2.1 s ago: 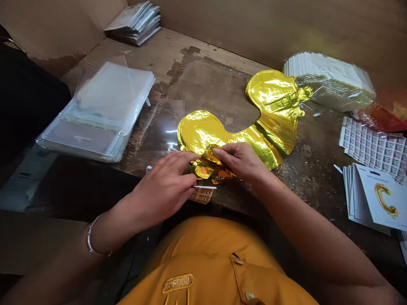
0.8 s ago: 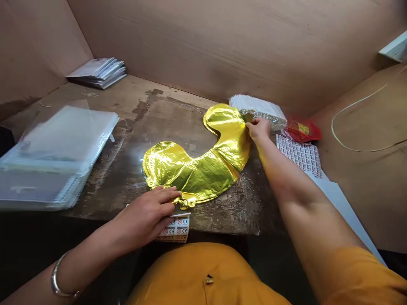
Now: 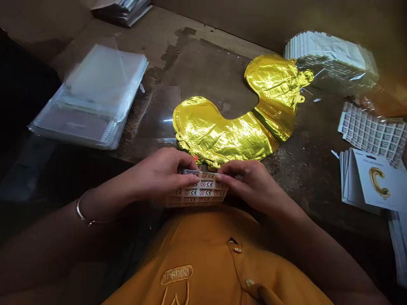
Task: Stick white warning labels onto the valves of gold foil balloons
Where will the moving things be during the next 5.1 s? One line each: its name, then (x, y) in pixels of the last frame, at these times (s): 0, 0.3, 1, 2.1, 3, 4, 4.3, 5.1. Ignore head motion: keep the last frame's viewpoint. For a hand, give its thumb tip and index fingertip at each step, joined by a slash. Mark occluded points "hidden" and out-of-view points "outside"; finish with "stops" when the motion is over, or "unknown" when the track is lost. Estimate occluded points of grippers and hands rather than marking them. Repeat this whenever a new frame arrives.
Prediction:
sheet of white warning labels: (198, 190) (192, 197) (187, 206) (198, 180) (198, 180) (196, 183) (198, 180) (206, 184)
gold foil letter balloon: (232, 140) (232, 140) (232, 140) (232, 140) (232, 140) (232, 140) (236, 133) (242, 129)
small warning label: hidden hidden (204, 176) (201, 148) (199, 150) (198, 150) hidden hidden
left hand: (199, 180)/(196, 181) (200, 182)/(200, 183) (200, 179)/(198, 182) (190, 172)/(190, 176) (190, 172)/(191, 175) (185, 173)/(187, 177) (185, 170)/(185, 174) (201, 173)/(199, 174)
right hand: (218, 177)/(217, 179) (214, 175)/(212, 173) (217, 188)/(206, 189) (203, 146)/(205, 152) (202, 148)/(206, 154) (204, 166)/(199, 153) (206, 155)/(207, 159) (210, 144)/(213, 136)

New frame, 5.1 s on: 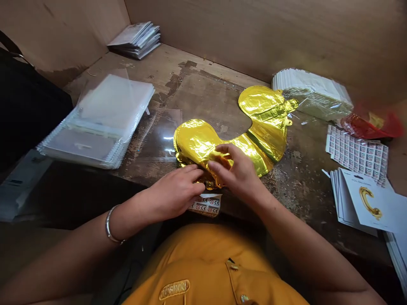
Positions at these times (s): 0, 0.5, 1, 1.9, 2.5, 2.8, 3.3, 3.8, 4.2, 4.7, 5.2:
sheet of white warning labels: (205, 204) (207, 204) (206, 204) (190, 221) (185, 224) (184, 227) (183, 229) (186, 222) (190, 212) stops
gold foil letter balloon: (238, 150) (237, 154) (268, 118) (265, 114) stops
small warning label: hidden hidden hidden hidden hidden hidden (195, 200) (200, 199) (202, 167) (200, 169) (199, 169)
left hand: (201, 193)/(199, 193) (202, 192)/(198, 198) (197, 192)/(196, 197) (196, 206)/(195, 206) (197, 206)/(196, 207) (197, 205)/(194, 206) (198, 204)/(194, 206) (193, 206)/(192, 205) (183, 190)/(188, 193) (182, 191)/(190, 192) (184, 191)/(191, 191)
right hand: (209, 164)/(212, 156) (212, 174)/(204, 171) (306, 93)/(302, 96) (215, 201)/(213, 202) (204, 204)/(201, 204) (203, 201)/(201, 193) (205, 212)/(198, 209) (210, 196)/(210, 201) (207, 164)/(208, 167) (205, 166)/(206, 170) (205, 167)/(206, 170)

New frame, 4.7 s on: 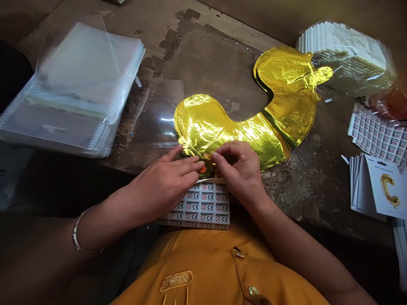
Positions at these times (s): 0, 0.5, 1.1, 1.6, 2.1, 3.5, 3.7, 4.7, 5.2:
sheet of white warning labels: (200, 205) (200, 206) (200, 205) (199, 206) (197, 212) (206, 212) (206, 210) (206, 206) (202, 209)
gold foil letter balloon: (242, 135) (242, 135) (242, 135) (242, 135) (245, 135) (242, 112) (288, 87) (285, 90) (285, 90)
left hand: (188, 183)/(196, 183) (190, 183)/(198, 182) (190, 181)/(199, 181) (192, 182)/(199, 182) (189, 185)/(186, 188) (205, 180)/(202, 183) (203, 181)/(201, 186) (210, 185)/(202, 184) (208, 188)/(207, 192)
right hand: (215, 153)/(215, 158) (214, 155)/(215, 158) (214, 155)/(215, 159) (230, 157)/(220, 150) (215, 156)/(210, 157) (263, 108)/(264, 109) (330, 74)/(327, 78) (227, 185)/(224, 175) (212, 186)/(210, 184)

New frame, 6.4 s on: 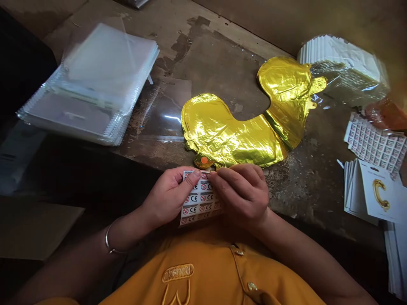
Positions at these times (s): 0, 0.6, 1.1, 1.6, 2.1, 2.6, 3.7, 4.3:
sheet of white warning labels: (200, 199) (200, 198) (201, 193) (200, 195) (212, 192) (212, 189) stops
small warning label: hidden hidden hidden (206, 173) (238, 145) (214, 150) (210, 151) (209, 151)
right hand: (215, 183)/(209, 182) (214, 179)/(210, 169) (214, 175)/(212, 164) (214, 182)/(210, 178) (237, 148)/(239, 149) (219, 146)/(220, 153) (215, 148)/(217, 153) (213, 150)/(216, 156)

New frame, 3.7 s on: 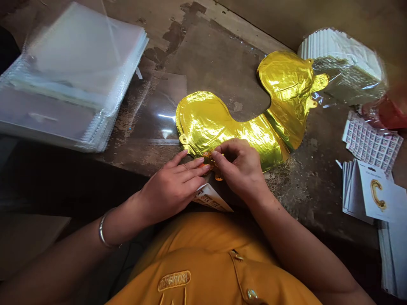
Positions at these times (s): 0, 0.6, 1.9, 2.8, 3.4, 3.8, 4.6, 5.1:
sheet of white warning labels: (210, 198) (210, 199) (217, 201) (220, 200) (219, 200) (229, 200) (216, 209) (210, 212)
gold foil letter balloon: (244, 132) (244, 132) (256, 131) (254, 135) (300, 92) (287, 93) stops
left hand: (199, 184)/(207, 183) (201, 185)/(206, 184) (203, 187)/(208, 185) (214, 181)/(210, 184) (209, 180)/(213, 181) (213, 182)/(215, 182) (216, 193)/(215, 192) (216, 193)/(212, 195)
right hand: (214, 153)/(215, 157) (212, 154)/(215, 160) (218, 138)/(224, 154) (231, 163)/(230, 133) (350, 79)/(349, 79) (252, 201)/(249, 178) (218, 187)/(215, 184) (222, 196)/(214, 194)

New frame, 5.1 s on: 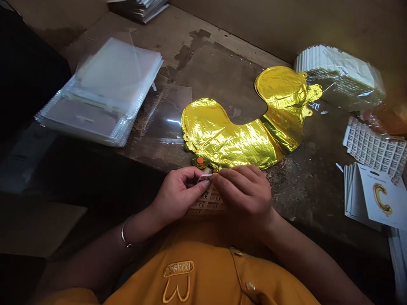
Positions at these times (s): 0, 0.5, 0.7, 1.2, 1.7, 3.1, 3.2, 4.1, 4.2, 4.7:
sheet of white warning labels: (207, 197) (207, 210) (207, 211) (206, 202) (217, 191) stops
small warning label: hidden (206, 177) (206, 179) (203, 176) (217, 150) (207, 152) stops
left hand: (214, 181)/(210, 184) (218, 183)/(212, 184) (218, 186)/(212, 185) (213, 186)/(209, 183) (197, 176)/(203, 175) stops
right hand: (218, 184)/(211, 182) (219, 186)/(208, 183) (217, 186)/(209, 183) (214, 183)/(211, 187) (220, 147)/(220, 151) (212, 151)/(214, 157) (212, 151)/(214, 157) (212, 152)/(218, 160) stops

